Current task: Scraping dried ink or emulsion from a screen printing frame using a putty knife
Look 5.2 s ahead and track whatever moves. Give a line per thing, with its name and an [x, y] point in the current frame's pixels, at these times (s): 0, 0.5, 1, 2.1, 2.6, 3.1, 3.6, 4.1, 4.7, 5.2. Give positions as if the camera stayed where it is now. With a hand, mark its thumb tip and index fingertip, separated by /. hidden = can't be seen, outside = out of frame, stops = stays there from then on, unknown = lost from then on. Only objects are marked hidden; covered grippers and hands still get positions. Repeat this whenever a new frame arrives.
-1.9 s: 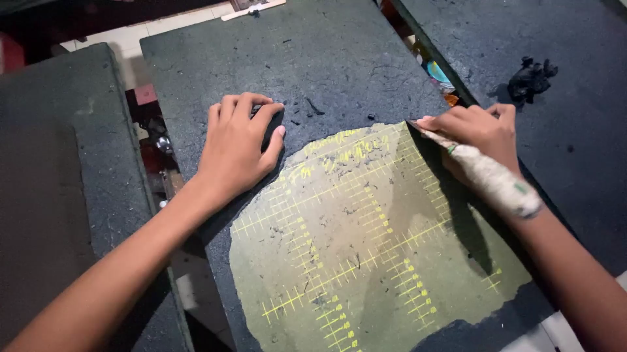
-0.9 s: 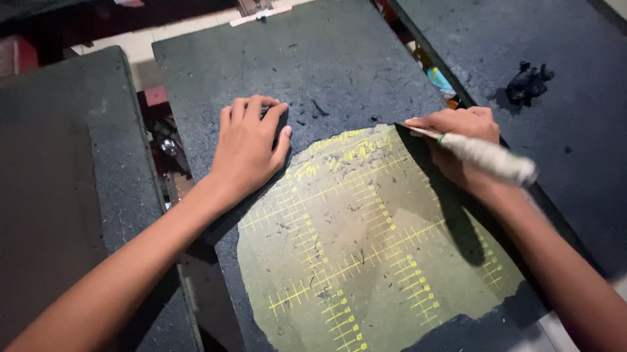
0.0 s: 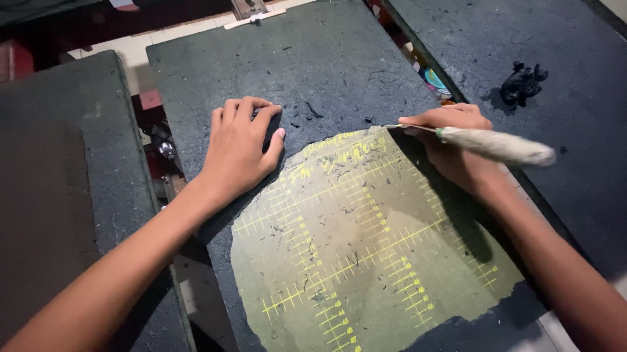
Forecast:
putty knife with white paint-crusted handle: [470, 140] [429, 166] [453, 146] [460, 130] [483, 100] [446, 133] [427, 173] [427, 167] [512, 116] [473, 144]
right hand: [414, 127]/[408, 125] [395, 141]/[388, 133] [409, 132]/[398, 137] [399, 120]/[395, 120] [410, 126]/[397, 99] [397, 139]/[394, 131] [407, 128]/[390, 135] [399, 129]/[394, 127] [450, 103]/[455, 109] [408, 136]/[416, 137]

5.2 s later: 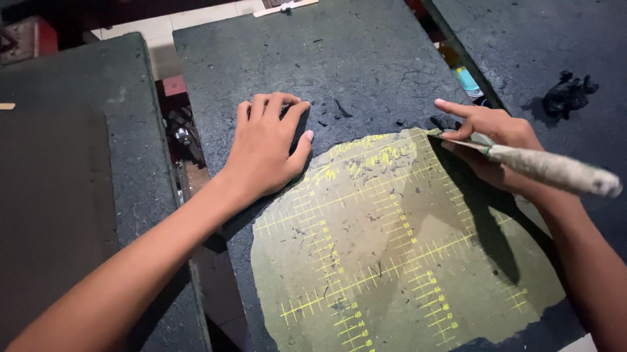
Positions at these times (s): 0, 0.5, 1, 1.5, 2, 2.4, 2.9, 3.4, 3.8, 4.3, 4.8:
putty knife with white paint-crusted handle: [519, 159] [503, 159] [512, 157] [492, 183] [492, 173] [485, 172] [487, 169] [531, 144] [483, 179] [494, 169] [545, 166]
right hand: [445, 144]/[454, 147] [443, 145]/[437, 138] [445, 142]/[447, 142] [459, 142]/[440, 144] [441, 139]/[437, 140] [442, 138]/[447, 136] [447, 132]/[451, 137] [457, 137]/[466, 140] [445, 142]/[446, 143] [454, 131]/[458, 136] [468, 140]/[474, 132]

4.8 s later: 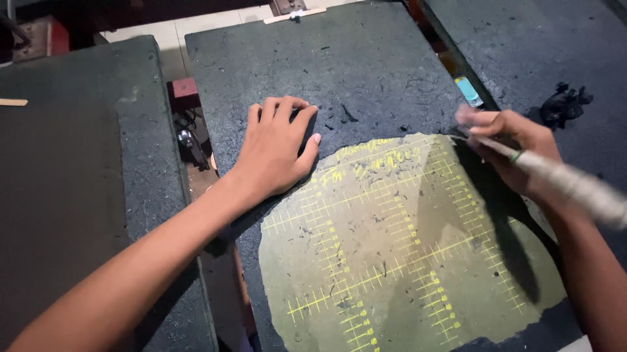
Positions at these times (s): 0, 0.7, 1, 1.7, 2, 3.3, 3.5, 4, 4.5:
putty knife with white paint-crusted handle: [544, 171] [500, 172] [499, 173] [553, 134] [569, 131] [514, 206] [519, 211] [580, 176] [484, 203]
left hand: [317, 137]/[313, 111] [317, 137]/[313, 111] [317, 137]/[312, 110] [317, 137]/[314, 109] [318, 136]/[320, 96] [404, 238]/[418, 211] [407, 237]/[414, 217] [346, 161]/[359, 169] [310, 126]/[320, 102]
right hand: [470, 146]/[476, 138] [446, 145]/[454, 148] [448, 139]/[451, 148] [486, 122]/[498, 129] [483, 121]/[487, 110] [431, 228]/[422, 213] [428, 236]/[424, 220] [489, 171]/[482, 157] [444, 161]/[431, 155]

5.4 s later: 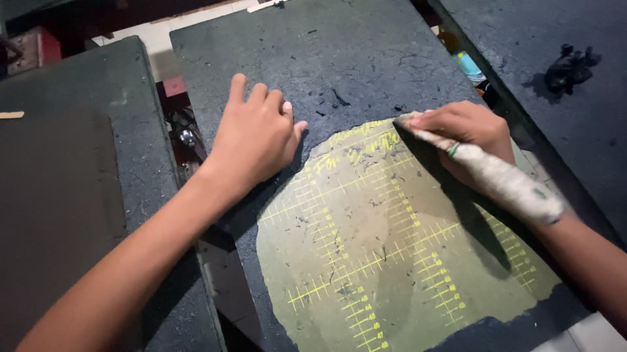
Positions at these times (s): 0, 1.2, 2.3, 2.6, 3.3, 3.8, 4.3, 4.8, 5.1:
putty knife with white paint-crusted handle: [478, 164] [470, 154] [467, 159] [501, 137] [487, 144] [480, 131] [462, 155] [455, 155] [437, 145]
left hand: [306, 126]/[279, 116] [313, 125]/[293, 132] [308, 127]/[285, 141] [308, 132]/[288, 136] [306, 130]/[288, 138] [307, 124]/[285, 141] [307, 129]/[290, 138] stops
right hand: [418, 136]/[411, 126] [426, 125]/[418, 123] [427, 134]/[423, 126] [435, 113]/[432, 118] [427, 124]/[426, 125] [405, 112]/[418, 126] [419, 143]/[415, 129] [412, 146]/[406, 130] [407, 139]/[407, 126]

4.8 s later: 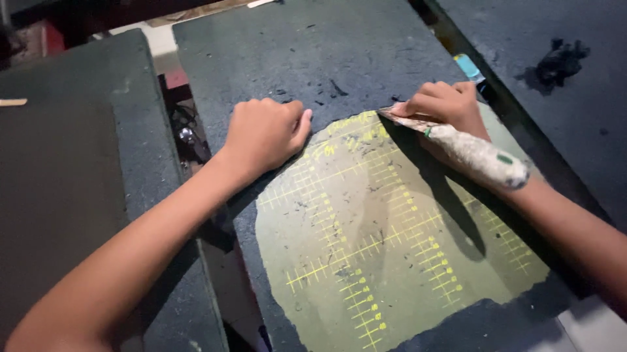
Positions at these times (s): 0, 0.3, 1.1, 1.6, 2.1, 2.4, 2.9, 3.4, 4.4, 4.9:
putty knife with white paint-crusted handle: [451, 143] [433, 133] [440, 112] [431, 128] [436, 99] [393, 176] [274, 120] [273, 131] [281, 132] [280, 132]
left hand: [304, 118]/[288, 128] [304, 119]/[288, 127] [305, 118]/[291, 130] [304, 118]/[290, 127] [314, 114]/[307, 110] [354, 160]/[356, 122] [295, 87]/[282, 96] [277, 71]/[275, 89] [272, 79]/[281, 89] [286, 76]/[283, 84]
right hand: [409, 134]/[403, 120] [403, 129]/[404, 115] [395, 110]/[388, 112] [391, 121]/[387, 120] [379, 110]/[376, 106] [362, 136]/[365, 137] [366, 118]/[362, 102] [346, 111]/[355, 111] [346, 121]/[344, 96] [382, 107]/[368, 102]

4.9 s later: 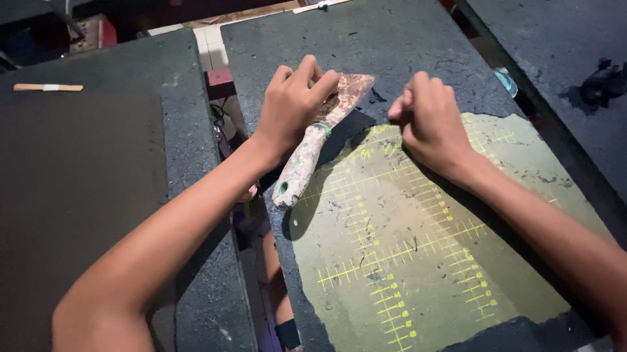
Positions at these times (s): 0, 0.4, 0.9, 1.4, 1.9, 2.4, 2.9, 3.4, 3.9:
left hand: [331, 79]/[327, 87] [322, 80]/[327, 87] [319, 78]/[326, 85] [318, 78]/[326, 86] [313, 83]/[329, 85] [316, 79]/[329, 85] [326, 81]/[323, 91] [320, 82]/[327, 90] [320, 81]/[326, 91]
right hand: [421, 115]/[408, 109] [395, 107]/[412, 93] [397, 116]/[400, 103] [401, 109]/[407, 112] [403, 104]/[401, 99] [384, 116]/[403, 118] [395, 111]/[410, 116] [405, 106]/[409, 114] [400, 120]/[408, 112]

